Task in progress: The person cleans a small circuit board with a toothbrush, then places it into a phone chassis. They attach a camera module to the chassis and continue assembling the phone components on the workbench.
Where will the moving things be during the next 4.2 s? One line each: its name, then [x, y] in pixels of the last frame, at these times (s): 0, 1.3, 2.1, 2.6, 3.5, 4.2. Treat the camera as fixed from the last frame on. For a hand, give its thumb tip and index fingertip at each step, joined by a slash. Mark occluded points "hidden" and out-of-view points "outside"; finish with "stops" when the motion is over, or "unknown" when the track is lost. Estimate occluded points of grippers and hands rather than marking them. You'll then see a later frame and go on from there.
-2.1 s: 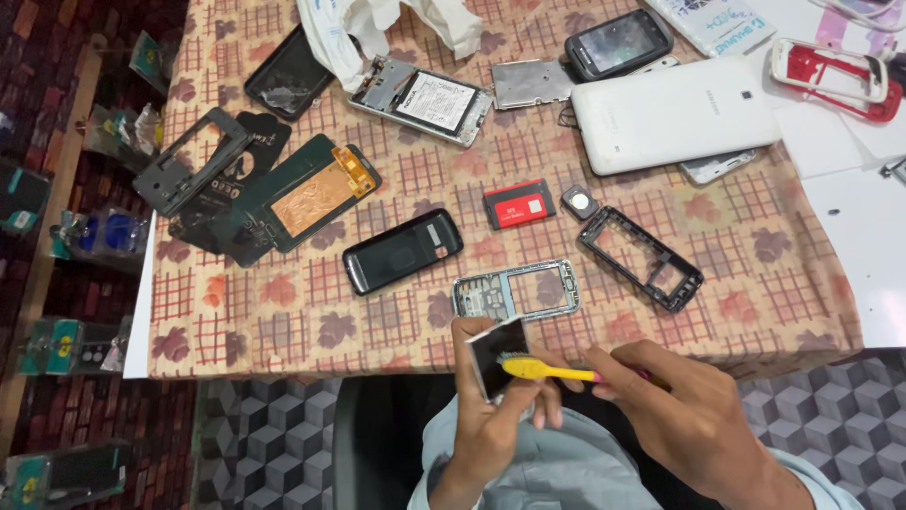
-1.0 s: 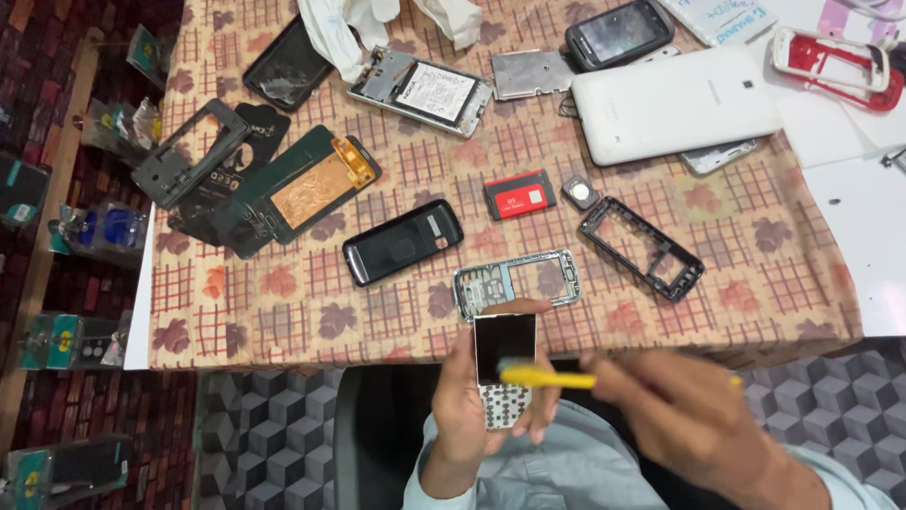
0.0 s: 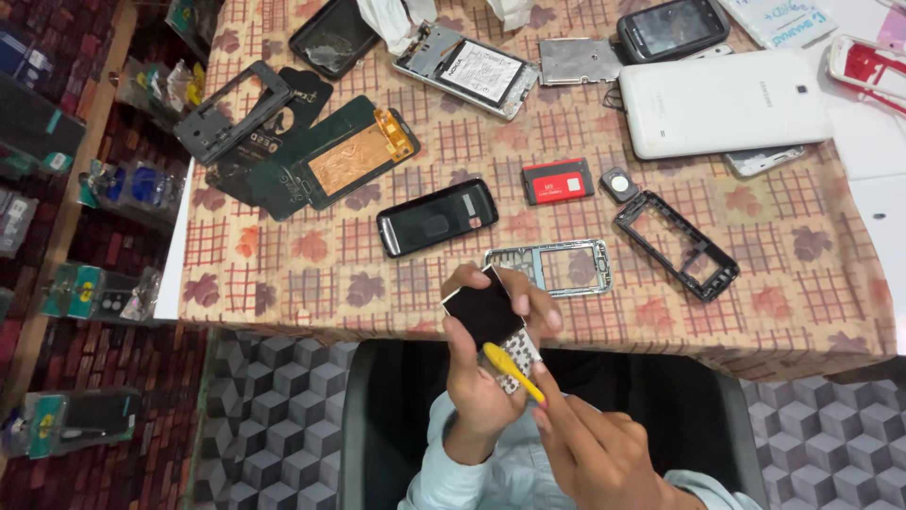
phone circuit board with screen and keypad: [494, 329] [393, 393] [388, 386] [336, 421] [402, 334] [516, 250]
yellow and pink toothbrush: [546, 404] [489, 442] [491, 411] [503, 437] [516, 413] [821, 229]
left hand: [440, 324]/[485, 285] [393, 470]/[371, 396] [355, 464]/[337, 390] outside/[292, 452] [366, 392]/[373, 323] [537, 221]/[537, 170]
right hand: [545, 415]/[546, 379] [490, 446]/[488, 410] [491, 436]/[492, 406] [499, 449]/[497, 416] [511, 429]/[504, 399] [809, 222]/[828, 206]

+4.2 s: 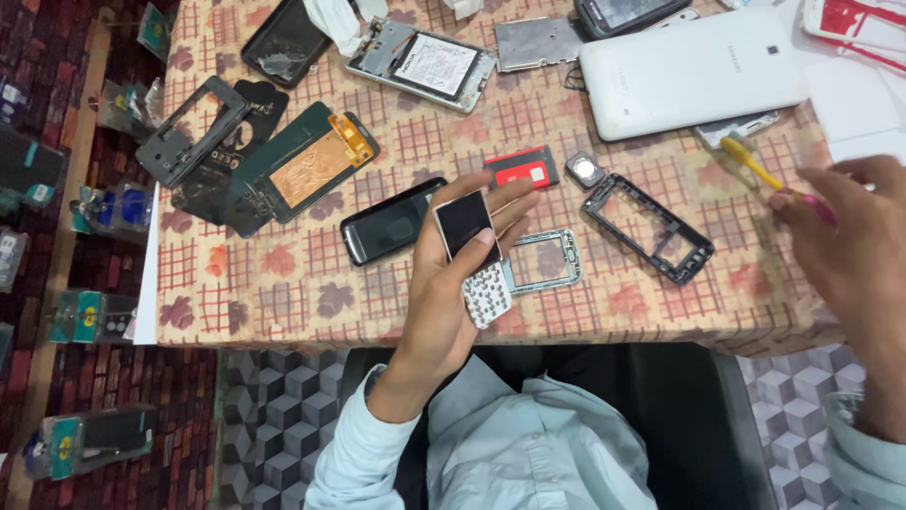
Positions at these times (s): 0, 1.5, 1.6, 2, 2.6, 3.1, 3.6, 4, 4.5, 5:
phone circuit board with screen and keypad: [473, 259] [577, 282] [583, 270] [576, 293] [556, 279] [542, 283] [539, 290] [545, 279] stops
silver phone front frame with keys: [524, 264] [524, 264] [524, 264] [496, 233] [487, 226] stops
left hand: [491, 228]/[487, 174] [486, 307]/[468, 240] [480, 293]/[465, 236] [465, 273]/[448, 230] [483, 295]/[466, 240] [497, 299]/[494, 254] [489, 298]/[494, 276] [500, 323]/[514, 271] [509, 316]/[512, 269] [512, 312]/[515, 262]
right hand: [784, 194]/[803, 177] [598, 315]/[575, 268] [607, 299]/[584, 259] [597, 324]/[570, 273] [576, 304]/[554, 259] [576, 296]/[550, 282] [564, 322]/[534, 275] [566, 310]/[538, 263] [682, 212]/[679, 170] [735, 114]/[741, 82]

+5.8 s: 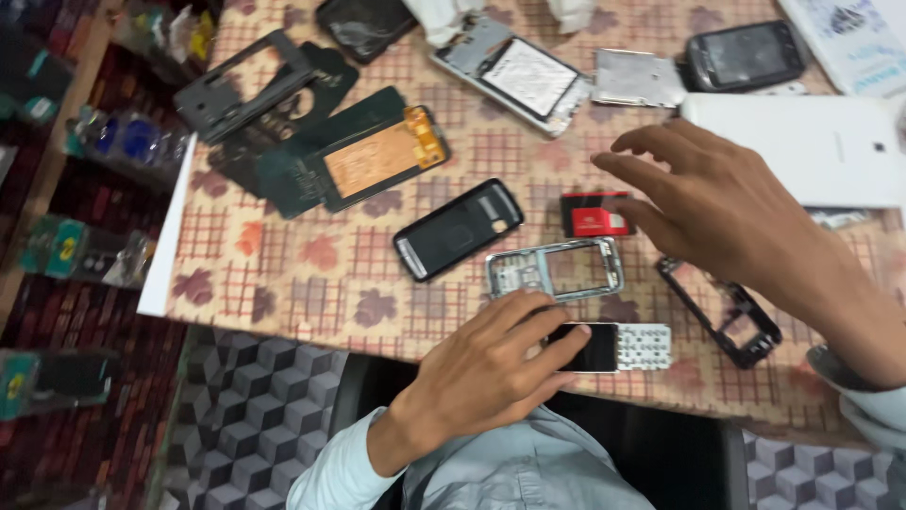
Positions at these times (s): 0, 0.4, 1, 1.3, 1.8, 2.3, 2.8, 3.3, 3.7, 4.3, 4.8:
white Samsung tablet: [793, 150] [793, 150] [793, 150] [793, 150] [793, 150] [781, 156] [782, 155] [757, 150] [769, 152] stops
left hand: [571, 384]/[582, 334] [563, 381]/[574, 330] [562, 377]/[576, 328] [565, 380]/[576, 333] [563, 381]/[579, 331] [568, 379]/[580, 331] [571, 379]/[581, 330] [574, 381]/[589, 331] [577, 377]/[593, 328] [580, 383]/[587, 319] [586, 370]/[591, 316]
right hand: [613, 209]/[606, 160] [588, 368]/[574, 350] [638, 436]/[622, 386] [785, 214]/[782, 119] [753, 221]/[752, 115] [754, 225]/[736, 100] [752, 225]/[740, 88] [728, 222]/[707, 96] [734, 286]/[719, 180] [663, 377]/[636, 340] [648, 348]/[632, 315]

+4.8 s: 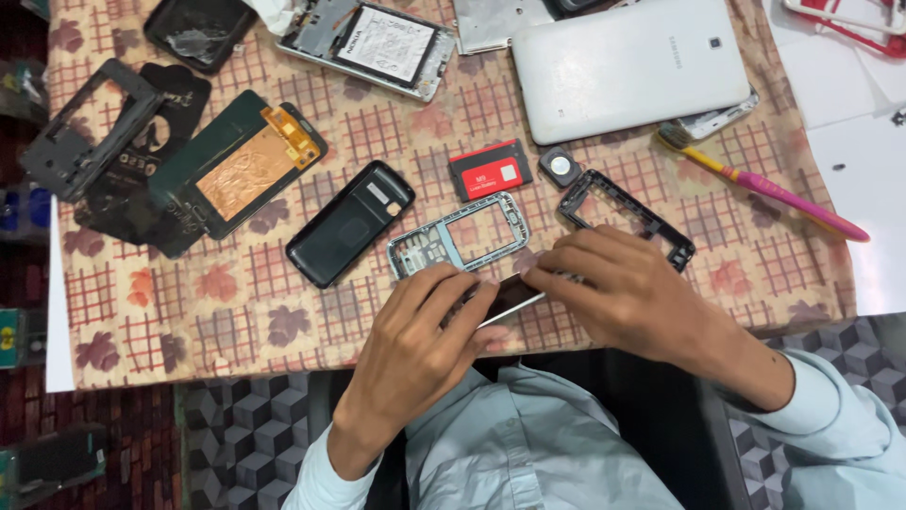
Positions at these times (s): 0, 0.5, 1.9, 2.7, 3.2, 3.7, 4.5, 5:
white Samsung tablet: [631, 65] [631, 65] [631, 65] [604, 27] [604, 3] [618, 40] [618, 54] [620, 49]
left hand: [499, 333]/[489, 280] [474, 318]/[477, 273] [461, 328]/[474, 293] [461, 330]/[471, 295] [458, 330]/[469, 293] [459, 330]/[471, 295] [463, 359]/[475, 299] [504, 342]/[480, 289]
right hand: [560, 294]/[532, 268] [550, 289]/[527, 253] [666, 146]/[665, 60] [602, 46]/[609, 18] [637, 7]/outside [618, 88]/[599, 51] [629, 116]/[601, 62] [620, 118]/[597, 68]

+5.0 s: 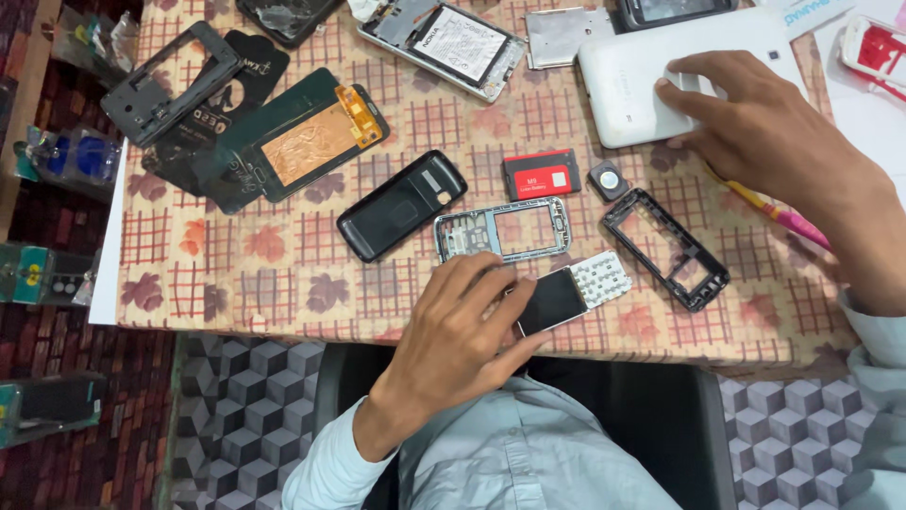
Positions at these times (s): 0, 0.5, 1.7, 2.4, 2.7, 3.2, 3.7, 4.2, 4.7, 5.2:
phone circuit board with screen and keypad: [571, 293] [570, 296] [569, 291] [572, 293] [569, 296] [553, 304] [539, 299] [531, 314] [536, 299] [526, 326]
black phone chassis frame: [665, 248] [665, 248] [692, 239] [706, 232] [698, 225] stops
left hand: [541, 338]/[527, 284] [539, 341]/[527, 290] [533, 339]/[527, 285] [532, 341]/[529, 286] [532, 343]/[529, 291] [534, 345]/[514, 294] [518, 318]/[515, 249] [516, 312]/[523, 294] [531, 317]/[525, 265] [470, 288]/[524, 263]
right hand: [680, 143]/[666, 92] [689, 145]/[674, 92] [717, 289]/[711, 255] [724, 292]/[729, 257] [628, 325]/[647, 286] [575, 328]/[552, 288] [561, 300]/[537, 273] [548, 327]/[543, 280] [577, 334]/[563, 301] [551, 356]/[539, 331]

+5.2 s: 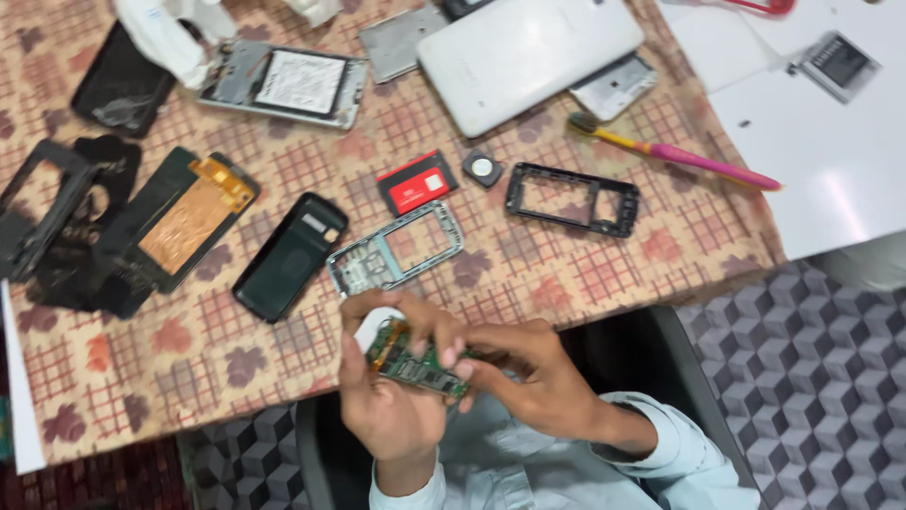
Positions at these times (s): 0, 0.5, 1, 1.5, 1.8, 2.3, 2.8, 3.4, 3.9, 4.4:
phone circuit board with screen and keypad: [413, 356] [403, 360] [398, 353] [408, 349] [406, 351] [401, 354] [399, 363] [381, 383] [367, 385] [370, 391]
yellow and pink toothbrush: [674, 153] [674, 153] [671, 151] [655, 175] [659, 174] [670, 210] [499, 396] [521, 393] [522, 376] [518, 381]
left hand: [336, 342]/[389, 297] [341, 335]/[365, 316] [338, 336]/[365, 302] [382, 330]/[377, 296] [357, 327]/[373, 300] [350, 328]/[367, 298] [342, 337]/[367, 307] [321, 355]/[354, 325] [305, 363]/[341, 333] [311, 364]/[337, 335]
right hand: [462, 369]/[446, 348] [505, 328]/[507, 293] [637, 158]/[636, 128] [603, 163]/[613, 140] [603, 163]/[617, 151] [632, 183]/[635, 187] [458, 397]/[460, 387] [487, 393]/[470, 380] [493, 374]/[491, 357] [505, 384]/[484, 361]

